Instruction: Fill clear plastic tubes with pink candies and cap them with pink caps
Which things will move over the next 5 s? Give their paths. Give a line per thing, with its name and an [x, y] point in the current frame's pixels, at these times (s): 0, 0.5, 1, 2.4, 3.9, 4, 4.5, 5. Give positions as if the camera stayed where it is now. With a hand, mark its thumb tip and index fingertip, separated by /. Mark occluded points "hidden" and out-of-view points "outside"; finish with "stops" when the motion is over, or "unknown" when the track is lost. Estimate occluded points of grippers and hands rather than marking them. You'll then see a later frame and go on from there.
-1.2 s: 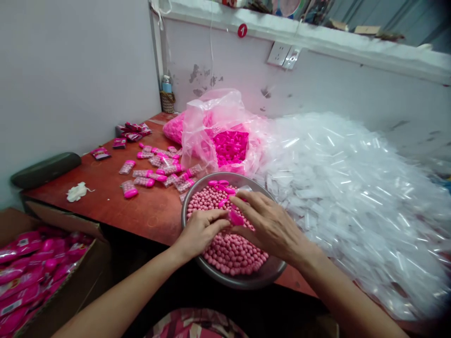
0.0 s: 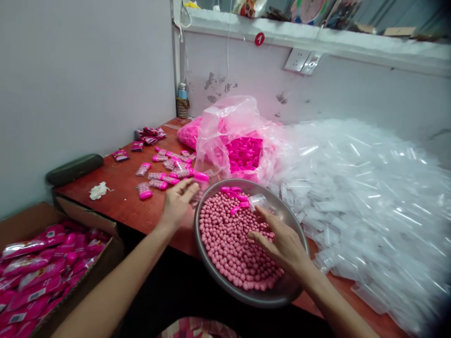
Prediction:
clear plastic tube: [197, 187] [174, 200] stops
pink cap: [201, 177] [181, 195] stops
clear plastic tube: [256, 200] [258, 204] [260, 207] [239, 224] [231, 206] [233, 208] [237, 215] [242, 225]
pink cap: hidden hidden hidden hidden [241, 208] [245, 206] [245, 213] [252, 241]
left hand: [200, 185]/[200, 181] [218, 194]/[218, 185] [242, 220]/[245, 207] [236, 213]/[237, 205] [235, 208]/[235, 203] [237, 211]/[237, 206] [240, 214]/[243, 210] [246, 227]/[252, 223]
right hand: [253, 232]/[256, 206] [257, 205]/[251, 201] [262, 209]/[255, 204] [243, 226]/[241, 224] [246, 207]/[245, 207] [247, 207]/[250, 208] [246, 218]/[245, 207] [253, 232]/[248, 231]

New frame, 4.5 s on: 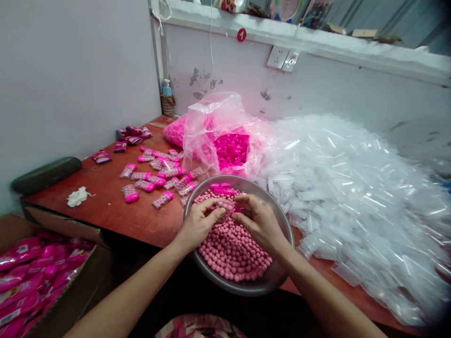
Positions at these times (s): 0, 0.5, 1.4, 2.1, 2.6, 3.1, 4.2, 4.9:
clear plastic tube: [224, 210] [230, 220] [225, 221] [225, 215] [211, 187] hidden hidden hidden
pink cap: [233, 207] [240, 234] [231, 214] [229, 204] [213, 176] hidden hidden hidden
clear plastic tube: [243, 199] [243, 199] [243, 199] [243, 199] [243, 199] [243, 198] [235, 212] [233, 216]
left hand: [228, 209]/[231, 205] [233, 221]/[240, 217] [229, 225]/[235, 229] [225, 213]/[228, 211] [210, 184]/[211, 176] [218, 205]/[221, 196] [236, 218]/[238, 210] [235, 221]/[239, 215]
right hand: [234, 213]/[232, 202] [241, 225]/[236, 225] [237, 224]/[233, 214] [224, 225]/[230, 195] [241, 208]/[249, 180] [243, 203]/[245, 193] [244, 216]/[239, 201] [241, 217]/[238, 214]

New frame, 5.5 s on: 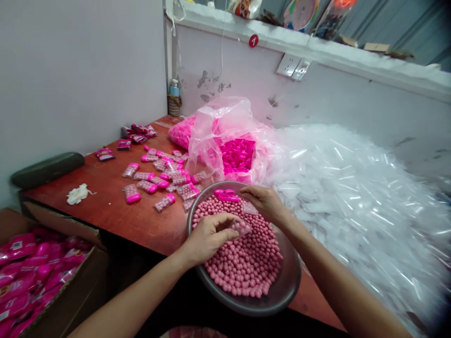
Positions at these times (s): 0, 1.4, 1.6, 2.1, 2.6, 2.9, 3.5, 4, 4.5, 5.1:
clear plastic tube: [240, 226] [240, 226] [233, 229] [234, 235] [231, 226] [231, 228] [230, 234] [234, 234] [229, 239] [231, 235]
pink cap: [238, 198] [253, 212] [240, 222] [242, 230] [235, 211] [233, 214] [235, 221] [240, 220] [234, 231] [234, 223]
left hand: [244, 233]/[249, 226] [241, 229]/[245, 224] [238, 233]/[245, 233] [242, 240]/[246, 246] [235, 220]/[236, 216] [237, 222]/[235, 221] [237, 229]/[234, 230] [236, 231]/[239, 233] [232, 235]/[237, 240] [234, 229]/[233, 232]
right hand: [243, 193]/[238, 192] [251, 228]/[249, 219] [244, 234]/[246, 231] [244, 239]/[236, 213] [233, 238]/[240, 203] [232, 233]/[235, 206] [232, 238]/[230, 210] [242, 225]/[234, 211] [242, 236]/[228, 223] [230, 242]/[231, 212]

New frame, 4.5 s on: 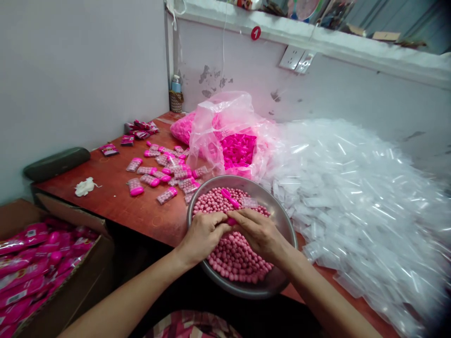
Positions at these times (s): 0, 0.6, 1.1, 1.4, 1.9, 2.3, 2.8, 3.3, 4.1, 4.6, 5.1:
clear plastic tube: [227, 228] [230, 225] [199, 166] hidden hidden hidden hidden hidden hidden hidden hidden
pink cap: [232, 221] [232, 214] [206, 159] hidden hidden hidden hidden hidden hidden hidden hidden
clear plastic tube: [249, 203] [249, 203] [249, 203] [240, 210] [226, 221] [238, 214] [244, 228] [230, 210] [240, 219] [232, 229] [233, 219]
pink cap: [230, 198] [230, 198] [230, 198] [230, 198] [230, 198] [230, 198] [230, 198] [232, 196] [257, 218] [247, 224] [251, 214]
left hand: [230, 225]/[235, 230] [232, 220]/[231, 222] [210, 165]/[206, 154] [223, 210]/[227, 202] [221, 211]/[226, 201] [238, 218]/[241, 212] [240, 230]/[247, 229] [230, 212]/[234, 208] [238, 224]/[243, 219] [235, 229]/[244, 224] [234, 217]/[239, 210]
right hand: [239, 225]/[226, 212] [228, 232]/[229, 204] [256, 204]/[248, 192] [255, 206]/[248, 203] [228, 221]/[227, 223] [244, 218]/[240, 204] [239, 194]/[236, 192] [234, 201]/[236, 198] [254, 218]/[249, 205] [247, 232]/[241, 228] [265, 225]/[257, 212]

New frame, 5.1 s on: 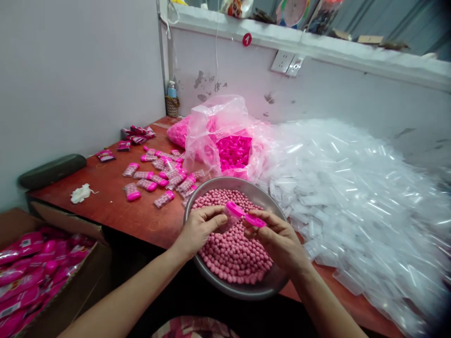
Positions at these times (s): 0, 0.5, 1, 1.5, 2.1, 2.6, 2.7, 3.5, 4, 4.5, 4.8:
clear plastic tube: [228, 220] [232, 233] [210, 185] hidden hidden hidden hidden hidden hidden hidden hidden
pink cap: [240, 212] [240, 224] [219, 176] hidden hidden hidden hidden hidden hidden hidden hidden
clear plastic tube: hidden hidden hidden hidden [270, 222] [238, 222] [233, 207] [228, 193] stops
clear plastic tube: hidden hidden hidden hidden [277, 216] [267, 213] [259, 210] [240, 223] stops
clear plastic tube: hidden hidden hidden hidden [284, 210] [271, 203] [264, 201] [247, 234] [228, 222] [234, 214] [230, 215]
left hand: [228, 218]/[234, 210] [231, 225]/[240, 221] [213, 183]/[207, 173] [234, 205]/[232, 199] [274, 231]/[274, 218] [239, 218]/[241, 215] [234, 206]/[233, 198] [230, 198]/[231, 182] [220, 209]/[221, 195] [234, 216]/[235, 215] [232, 212]/[234, 210]
right hand: [259, 224]/[251, 211] [242, 221]/[231, 224] [267, 223]/[251, 211] [320, 249]/[302, 238] [294, 209]/[274, 198] [280, 190]/[266, 190] [276, 190]/[262, 189] [252, 232]/[246, 234] [230, 226]/[225, 222] [238, 225]/[236, 214] [247, 202]/[243, 199]

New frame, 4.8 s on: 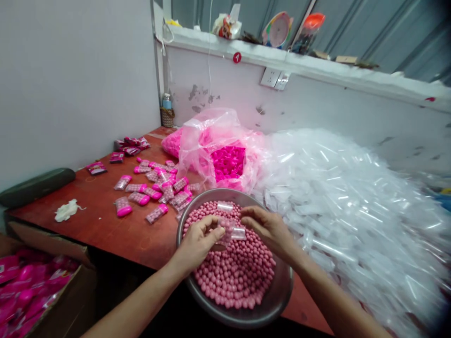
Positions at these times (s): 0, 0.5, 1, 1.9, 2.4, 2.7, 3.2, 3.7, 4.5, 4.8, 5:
clear plastic tube: [225, 231] [224, 227] [222, 227] [219, 225] [216, 221] [215, 223] [217, 226] [223, 232] [224, 239] [222, 236] [228, 242]
handful of pink caps: hidden hidden [231, 164] [242, 216] [235, 211] stops
pink cap: hidden hidden hidden hidden [239, 227] [230, 216] [231, 221] [239, 229] [234, 236] [237, 227] [235, 233]
right hand: [243, 215]/[239, 212] [220, 171]/[226, 152] [223, 175]/[226, 161] [249, 217]/[244, 206] [238, 216]/[238, 216] [230, 216]/[235, 215] [236, 228]/[234, 229] [236, 232]/[228, 218] [237, 243]/[226, 230] [254, 234]/[247, 219] [243, 232]/[236, 225]

